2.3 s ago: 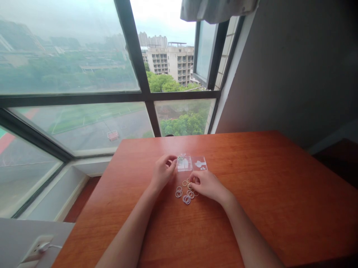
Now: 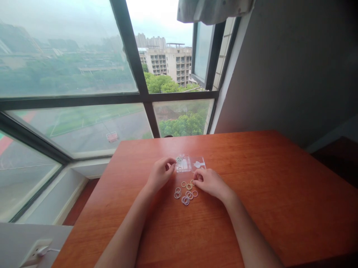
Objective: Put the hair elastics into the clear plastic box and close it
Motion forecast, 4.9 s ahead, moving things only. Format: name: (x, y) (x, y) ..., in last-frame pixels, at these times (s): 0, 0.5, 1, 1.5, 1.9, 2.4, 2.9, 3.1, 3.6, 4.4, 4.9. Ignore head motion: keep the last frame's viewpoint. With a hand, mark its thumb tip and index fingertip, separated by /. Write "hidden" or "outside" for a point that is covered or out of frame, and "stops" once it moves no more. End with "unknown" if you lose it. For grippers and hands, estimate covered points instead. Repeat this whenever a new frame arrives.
yellow hair elastic: (192, 182) (190, 183) (187, 170) hidden hidden hidden hidden hidden hidden hidden hidden
pale yellow hair elastic: (183, 184) (183, 184) (183, 184) (183, 184) (183, 184) (184, 184) (186, 183) (186, 180) (187, 171) hidden hidden
left hand: (173, 166)/(176, 165) (176, 166)/(178, 166) (185, 170)/(185, 172) (175, 165)/(177, 167) (173, 164)/(175, 165) (173, 164)/(175, 164) (173, 165)/(176, 165) (175, 165)/(177, 165) (183, 173)/(185, 174) (174, 164)/(175, 164) (173, 165)/(176, 164)
right hand: (195, 182)/(195, 182) (191, 183)/(191, 184) (190, 172)/(190, 173) (190, 172)/(190, 174) (190, 178)/(189, 180) (186, 183)/(187, 182) (189, 182)/(186, 183) (188, 180)/(186, 181) (190, 171)/(188, 172) (190, 176)/(188, 177) (189, 191)/(188, 189)

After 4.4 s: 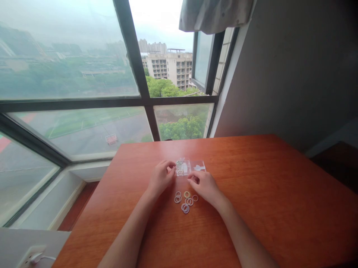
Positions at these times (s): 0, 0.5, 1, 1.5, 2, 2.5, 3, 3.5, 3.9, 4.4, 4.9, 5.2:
yellow hair elastic: (187, 194) (187, 194) (188, 193) (189, 176) (179, 170) hidden hidden hidden hidden hidden hidden hidden
pale yellow hair elastic: hidden hidden hidden (188, 194) (188, 194) (188, 194) (188, 194) (189, 194) (188, 182) (190, 174) (180, 172) hidden
left hand: (174, 168)/(176, 168) (174, 168)/(176, 168) (174, 169)/(177, 168) (185, 174)/(187, 176) (175, 167)/(176, 169) (174, 168)/(175, 167) (173, 166)/(174, 167) (173, 167)/(174, 168) (175, 167)/(177, 167) (188, 176)/(189, 177) (175, 168)/(177, 169) (175, 169)/(176, 169)
right hand: (191, 180)/(189, 181) (189, 195)/(188, 193) (190, 194)/(190, 194) (191, 177)/(192, 179) (192, 177)/(192, 177) (192, 179)/(191, 181) (191, 194)/(191, 192) (193, 195)/(191, 195) (191, 183)/(191, 185) (192, 174)/(193, 177) (194, 175)/(194, 178) (193, 177)/(192, 180)

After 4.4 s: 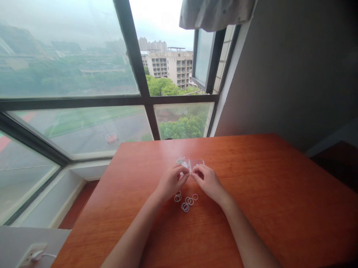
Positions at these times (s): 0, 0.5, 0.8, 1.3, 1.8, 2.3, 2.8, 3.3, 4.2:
pale yellow hair elastic: (190, 173) (180, 171) hidden hidden hidden hidden hidden hidden hidden
white hair elastic: (191, 202) (191, 202) (191, 202) (191, 202) (191, 202) (191, 201) (190, 184) (191, 175) hidden
left hand: (188, 175)/(189, 177) (175, 167)/(177, 168) (175, 168)/(176, 168) (174, 167)/(176, 167) (174, 167)/(176, 168) (175, 168)/(176, 168) (176, 168)/(177, 168) (188, 175)/(189, 176) (178, 167)/(179, 168)
right hand: (192, 174)/(193, 176) (194, 174)/(194, 177) (193, 176)/(192, 179) (189, 195)/(187, 196) (191, 201)/(187, 200) (192, 201)/(191, 201) (191, 183)/(191, 184) (194, 174)/(194, 175) (191, 185)/(189, 185)

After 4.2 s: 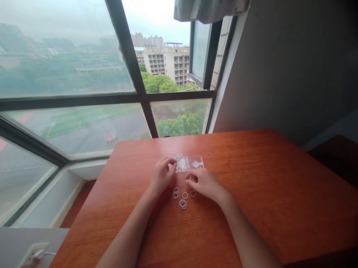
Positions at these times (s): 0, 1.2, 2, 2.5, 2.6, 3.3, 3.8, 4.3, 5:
white hair elastic: (185, 195) (188, 175) (184, 169) hidden hidden hidden hidden hidden hidden
white hair elastic: (176, 194) (176, 194) (176, 194) (176, 194) (176, 194) (183, 179) (186, 171) (183, 169) hidden
left hand: (175, 165)/(177, 165) (180, 167)/(181, 169) (181, 166)/(183, 166) (174, 165)/(178, 165) (174, 165)/(177, 164) (174, 165)/(177, 165) (184, 170)/(186, 170) (181, 168)/(182, 169) (173, 164)/(175, 163)
right hand: (189, 182)/(187, 182) (189, 174)/(189, 175) (191, 173)/(190, 174) (183, 184)/(182, 187) (180, 189)/(179, 189) (185, 178)/(182, 180) (189, 170)/(189, 172) (189, 172)/(189, 172) (187, 182)/(185, 183)

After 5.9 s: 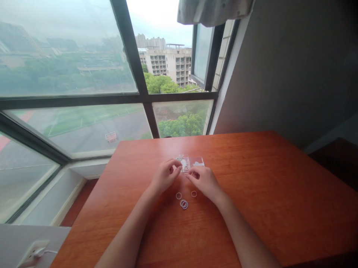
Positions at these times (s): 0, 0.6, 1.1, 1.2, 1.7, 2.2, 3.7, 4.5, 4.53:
white hair elastic: (178, 196) (178, 196) (178, 196) (178, 196) (178, 196) (180, 196) (184, 166) hidden hidden
left hand: (180, 168)/(182, 169) (185, 173)/(186, 174) (179, 165)/(181, 165) (179, 165)/(181, 165) (172, 163)/(174, 163) (174, 165)/(176, 164) (181, 165)/(183, 165) (175, 165)/(178, 164) (175, 165)/(178, 164)
right hand: (187, 175)/(188, 178) (189, 173)/(190, 174) (191, 177)/(190, 178) (191, 177)/(190, 179) (183, 190)/(184, 191) (183, 194)/(181, 196) (195, 174)/(193, 175) (185, 206)/(184, 201) (185, 205)/(184, 201)

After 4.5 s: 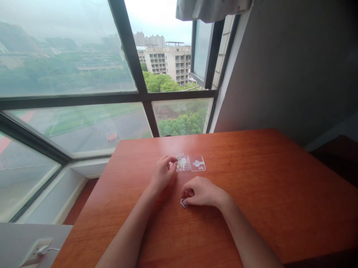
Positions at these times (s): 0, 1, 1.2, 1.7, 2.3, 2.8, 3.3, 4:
lavender hair elastic: (183, 203) (185, 188) (185, 187) (187, 187) (185, 188) (185, 188) (186, 185) (187, 167)
left hand: (175, 164)/(178, 163) (176, 164)/(178, 164) (176, 165)/(179, 164) (176, 165)/(179, 164) (176, 165)/(179, 164) (176, 165)/(179, 165) (176, 165)/(179, 165) (183, 166)/(184, 168)
right hand: (186, 203)/(184, 199) (186, 190)/(182, 189) (187, 189)/(183, 190) (188, 190)/(184, 189) (186, 191)/(182, 191) (189, 187)/(186, 188) (186, 186)/(185, 186) (193, 168)/(192, 169)

